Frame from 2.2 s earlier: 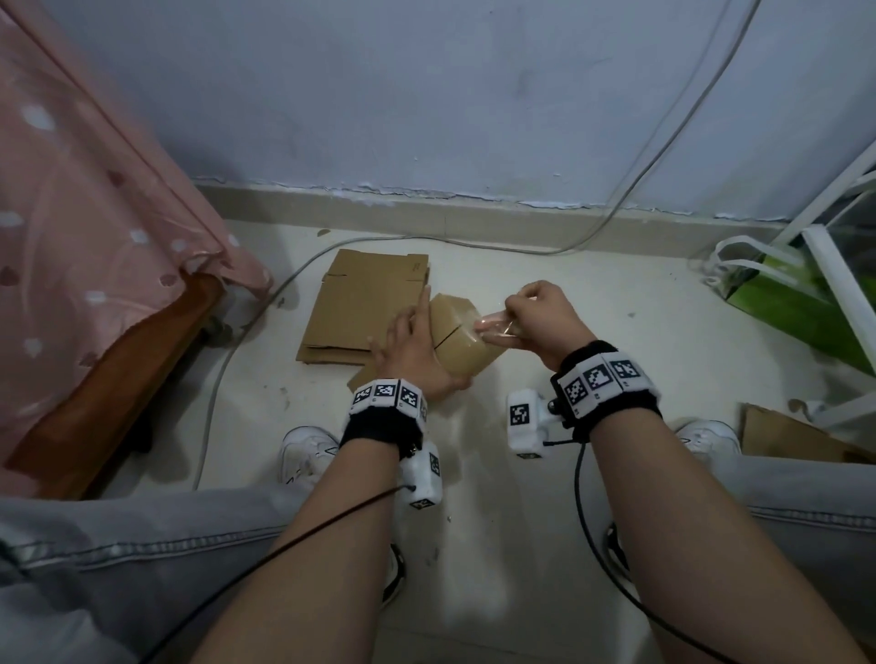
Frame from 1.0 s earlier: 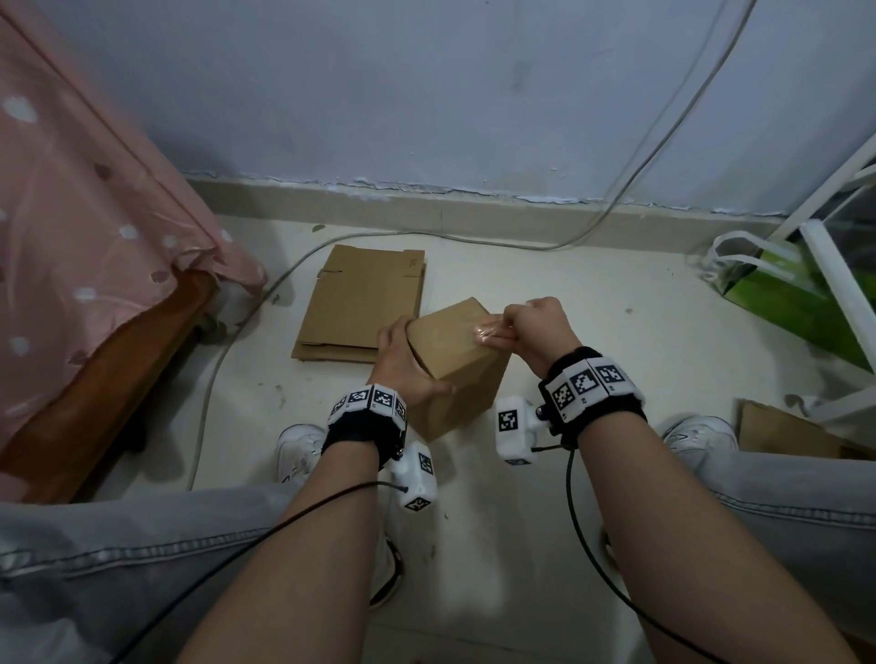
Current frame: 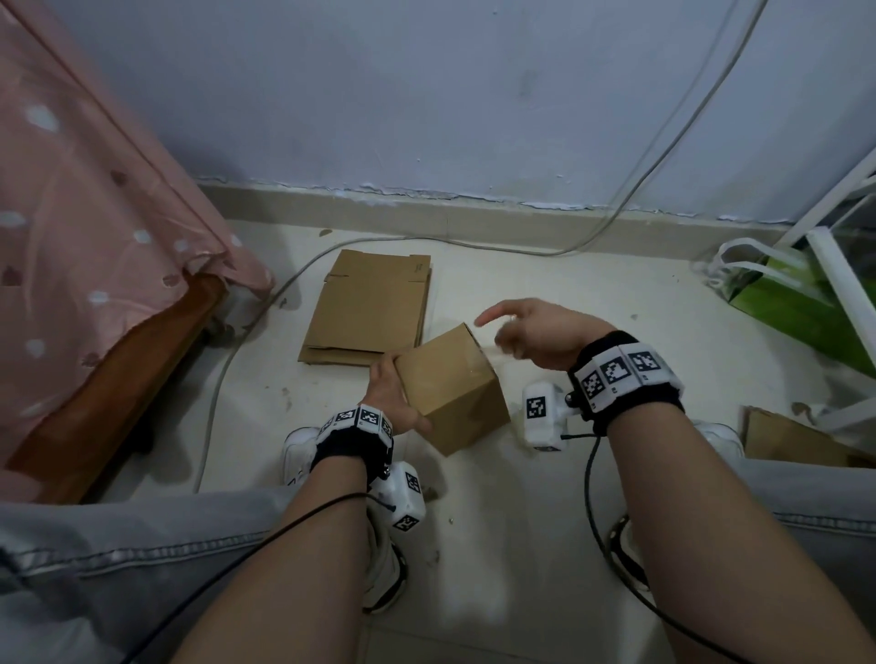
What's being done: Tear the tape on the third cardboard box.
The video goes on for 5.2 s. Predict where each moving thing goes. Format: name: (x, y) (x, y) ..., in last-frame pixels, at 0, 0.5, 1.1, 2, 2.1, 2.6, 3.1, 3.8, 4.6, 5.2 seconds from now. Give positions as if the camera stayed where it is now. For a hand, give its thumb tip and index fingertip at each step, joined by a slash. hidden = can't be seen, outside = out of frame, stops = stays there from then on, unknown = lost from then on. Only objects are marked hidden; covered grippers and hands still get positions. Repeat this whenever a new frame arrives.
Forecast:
small brown cardboard box: (450, 386) (454, 388) (458, 384) (454, 398) (454, 397) (440, 405) (437, 407) (465, 391) (461, 403) (471, 399)
strip of clear tape: (481, 341) (474, 343) (488, 343) (479, 352) (479, 355) (467, 341) (474, 362) (526, 329) (486, 366) (499, 348)
left hand: (431, 430)/(395, 357) (436, 426)/(398, 356) (443, 427)/(408, 353) (447, 420)/(442, 341) (443, 415)/(434, 339) (434, 421)/(448, 336) (427, 416)/(433, 348) (422, 433)/(420, 348) (441, 441)/(419, 360) (460, 434)/(441, 359)
right hand: (506, 335)/(480, 332) (458, 315)/(447, 340) (484, 351)/(502, 350) (495, 354)/(493, 337) (504, 351)/(503, 331) (477, 343)/(476, 333) (500, 364)/(492, 355) (514, 321)/(518, 328) (473, 383)/(492, 380) (497, 359)/(500, 333)

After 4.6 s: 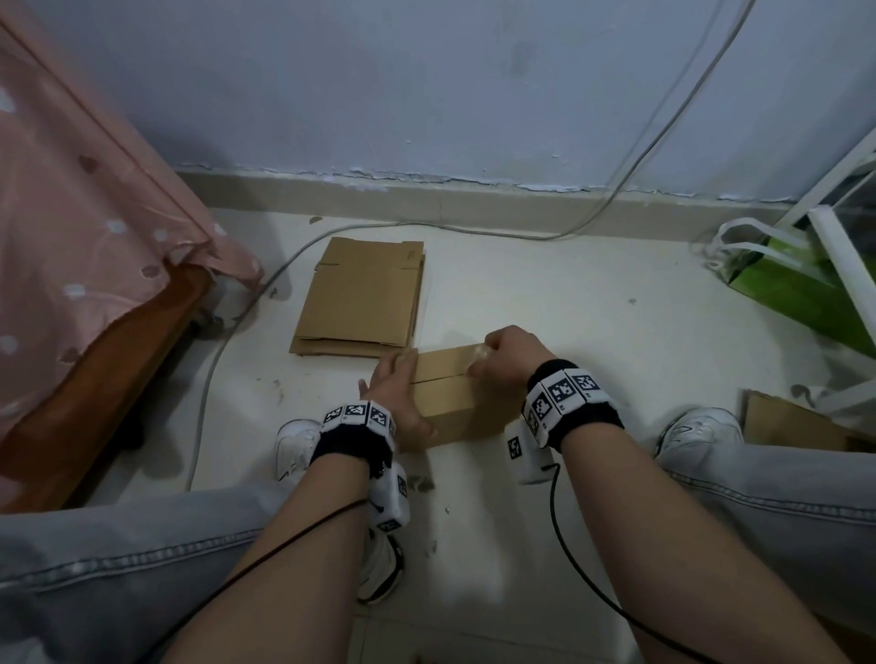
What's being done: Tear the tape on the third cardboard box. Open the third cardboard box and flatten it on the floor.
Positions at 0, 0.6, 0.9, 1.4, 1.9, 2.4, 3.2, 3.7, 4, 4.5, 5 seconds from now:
small brown cardboard box: (456, 393) (466, 389) (457, 378) (412, 373) (437, 368) (449, 373) (455, 372) (454, 372) (454, 373) (454, 375) (449, 379)
strip of clear tape: (480, 355) (494, 336) (493, 332) (566, 285) (558, 329) (548, 382) (528, 401) (520, 403) (513, 401) (522, 407) hidden
left hand: (436, 432)/(412, 350) (455, 425)/(434, 348) (433, 422)/(410, 344) (394, 425)/(354, 360) (429, 408)/(378, 355) (439, 414)/(393, 362) (440, 412)/(398, 362) (440, 412)/(398, 361) (439, 413)/(398, 362) (440, 415)/(394, 353) (453, 393)/(391, 358)
right hand: (468, 372)/(487, 369) (492, 348)/(495, 321) (512, 332)/(500, 329) (630, 247)/(620, 237) (570, 317)/(564, 319) (548, 367)/(559, 364) (546, 399)/(541, 402) (540, 401)/(524, 395) (526, 402)/(519, 403) (540, 407)/(542, 418) (469, 327)/(479, 359)

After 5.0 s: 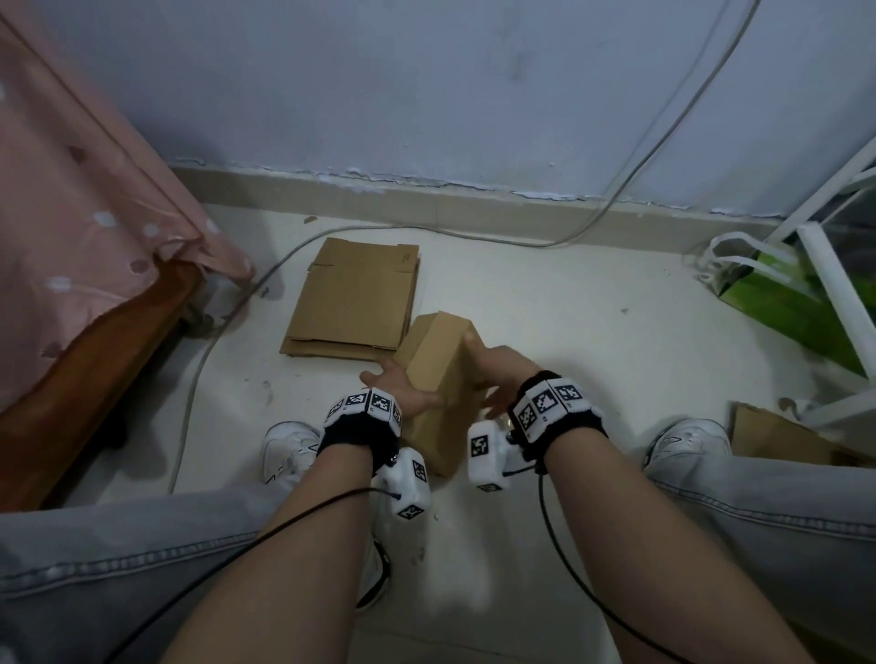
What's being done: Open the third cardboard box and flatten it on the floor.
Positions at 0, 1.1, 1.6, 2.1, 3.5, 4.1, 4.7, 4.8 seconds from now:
small brown cardboard box: (441, 383) (446, 352) (454, 345) (456, 336) (469, 341) (445, 325) (445, 320) (436, 316)
left hand: (445, 398)/(383, 361) (408, 351)/(408, 301) (435, 371)/(442, 359) (428, 352)/(440, 313) (446, 385)/(406, 294) (411, 341)/(370, 309) (409, 308)/(392, 316) (409, 309)/(388, 313)
right hand: (462, 331)/(471, 364) (474, 354)/(469, 352) (484, 347)/(475, 337) (472, 348)/(463, 335) (555, 310)/(547, 321) (527, 268)/(513, 287) (472, 353)/(491, 270) (466, 341)/(478, 275)

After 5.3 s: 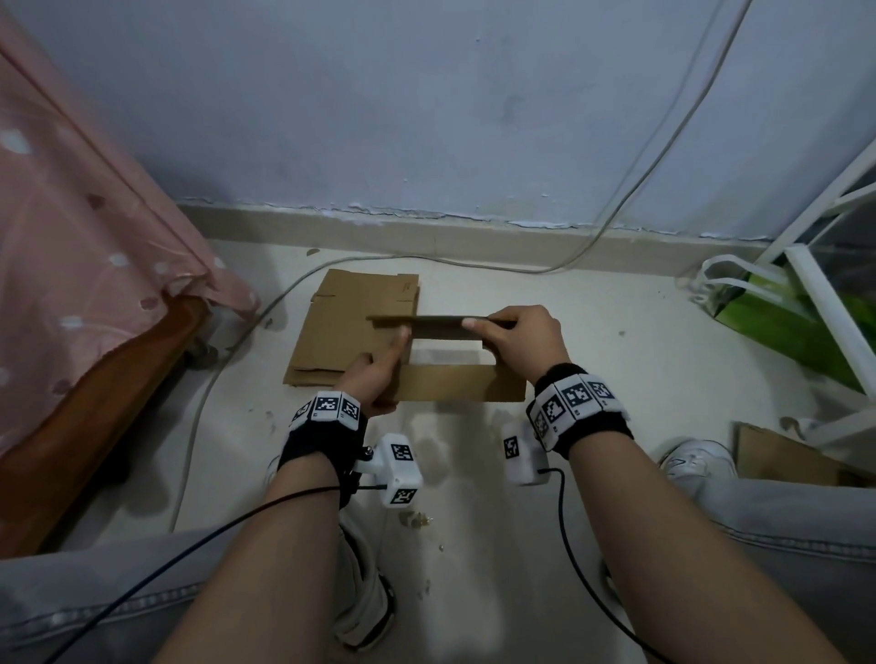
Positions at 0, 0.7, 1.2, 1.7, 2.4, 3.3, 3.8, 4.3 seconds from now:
small brown cardboard box: (449, 363) (442, 358) (451, 360) (467, 342) (464, 360) (383, 316) (366, 293) (353, 320)
left hand: (410, 324)/(390, 359) (434, 381)/(392, 387) (417, 372)/(402, 383) (431, 361)/(396, 331) (430, 380)/(386, 317) (356, 346)/(366, 347) (338, 346)/(342, 347) (326, 377)/(325, 376)
right hand: (464, 317)/(482, 332) (456, 310)/(490, 320) (502, 357)/(515, 346) (542, 327)/(529, 338) (553, 342)/(544, 337) (462, 333)/(488, 336) (401, 331)/(404, 324) (391, 355)/(399, 361)

